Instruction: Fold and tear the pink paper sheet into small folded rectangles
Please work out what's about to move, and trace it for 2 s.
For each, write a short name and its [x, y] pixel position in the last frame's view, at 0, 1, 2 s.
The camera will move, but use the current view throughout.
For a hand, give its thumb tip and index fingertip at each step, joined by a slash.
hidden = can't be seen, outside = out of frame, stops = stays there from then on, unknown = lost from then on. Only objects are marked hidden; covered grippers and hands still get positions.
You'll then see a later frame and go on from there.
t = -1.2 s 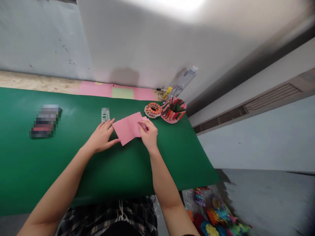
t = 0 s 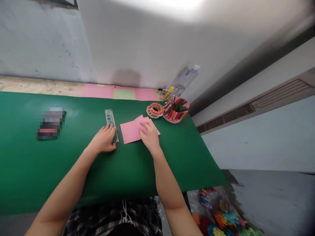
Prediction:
clear plastic stencil ruler: [112, 126] [123, 129] [123, 130]
pink paper piece: [133, 130] [126, 132] [127, 132]
left hand: [114, 142]/[116, 129] [123, 145]/[125, 132] [125, 145]/[127, 132]
right hand: [141, 129]/[138, 123] [134, 131]/[131, 126] [137, 129]/[135, 122]

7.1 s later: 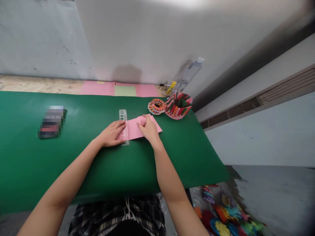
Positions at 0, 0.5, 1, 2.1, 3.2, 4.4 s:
pink paper piece: [132, 129] [131, 129] [130, 130] [122, 129] [123, 129] [129, 130]
right hand: [139, 123]/[142, 115] [139, 126]/[138, 116] [135, 125]/[135, 127] [130, 137]/[123, 129] [123, 133]/[125, 116] [138, 126]/[135, 118]

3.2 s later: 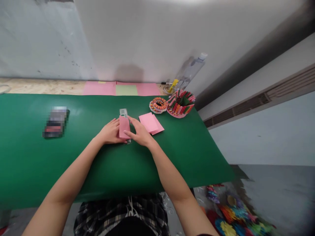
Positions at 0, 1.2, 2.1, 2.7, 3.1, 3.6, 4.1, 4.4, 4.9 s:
pink paper piece: [125, 128] [131, 129] [131, 128] [125, 127] [124, 125] [115, 131] [124, 128] [169, 124] [170, 130]
right hand: [125, 132]/[126, 115] [140, 125]/[137, 117] [138, 124]/[136, 116] [126, 128]/[126, 130] [123, 129]/[123, 133] [117, 136]/[116, 138] [133, 123]/[132, 119] [174, 121]/[172, 118] [152, 123]/[153, 117]

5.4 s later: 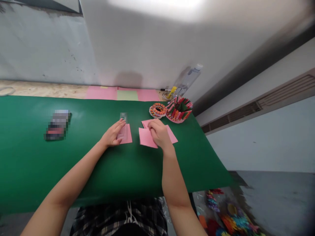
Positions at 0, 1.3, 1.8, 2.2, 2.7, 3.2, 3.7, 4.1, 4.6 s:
clear plastic stencil ruler: [123, 127] [132, 131] stops
pink paper piece: [148, 138] [136, 129] [136, 129] [137, 130] [135, 131] [131, 130] [129, 127] [130, 131] [126, 139]
left hand: [123, 140]/[127, 123] [132, 148]/[135, 130] [134, 145]/[135, 130] [135, 141]/[135, 129] [135, 145]/[134, 126] [134, 143]/[133, 123] [132, 141]/[133, 125] [130, 138]/[131, 123] [129, 137]/[132, 123]
right hand: [153, 127]/[149, 131] [138, 129]/[143, 116] [140, 127]/[140, 123] [142, 126]/[143, 121] [139, 124]/[137, 123] [131, 128]/[130, 125] [126, 131]/[122, 129] [128, 137]/[124, 136] [123, 143]/[120, 138]

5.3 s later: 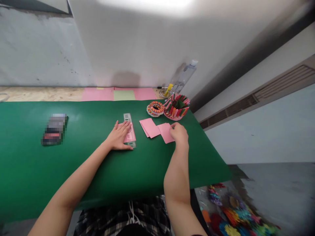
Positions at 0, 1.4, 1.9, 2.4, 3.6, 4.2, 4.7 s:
clear plastic stencil ruler: [130, 130] [125, 125] [120, 121] [124, 122] [122, 125] [126, 126] [128, 127]
pink paper piece: [151, 128] [142, 126] [132, 129] stops
left hand: [133, 149]/[132, 125] [128, 139]/[127, 120] [123, 137]/[120, 116] [126, 140]/[124, 118] [128, 135]/[126, 121] [130, 140]/[130, 126] [130, 144]/[131, 130]
right hand: [173, 129]/[172, 126] [150, 128]/[142, 122] [131, 138]/[135, 121] [139, 130]/[137, 116] [140, 133]/[133, 122] [139, 134]/[132, 128] [137, 135]/[130, 126]

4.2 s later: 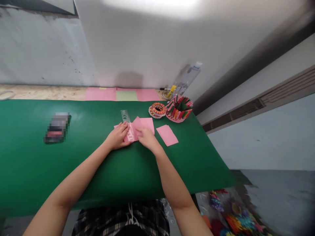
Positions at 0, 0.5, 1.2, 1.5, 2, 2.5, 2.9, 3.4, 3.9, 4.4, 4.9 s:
pink paper piece: [133, 130] [133, 130] [134, 130] [135, 130] [130, 130] [128, 130] [128, 128] [128, 129] [124, 142] [166, 130] [172, 133]
left hand: [131, 141]/[132, 127] [130, 145]/[133, 130] [131, 143]/[133, 131] [132, 144]/[132, 129] [131, 143]/[131, 129] [130, 144]/[132, 126] [129, 140]/[132, 128] [128, 141]/[132, 128] [129, 141]/[132, 128] [131, 142]/[133, 127] [131, 147]/[132, 126]
right hand: [140, 135]/[133, 129] [138, 136]/[132, 127] [141, 128]/[139, 124] [142, 127]/[143, 119] [135, 129]/[134, 130] [130, 132]/[129, 133] [132, 134]/[131, 134] [130, 141]/[129, 142] [128, 141]/[124, 135] [175, 131]/[171, 128] [150, 128]/[154, 121]

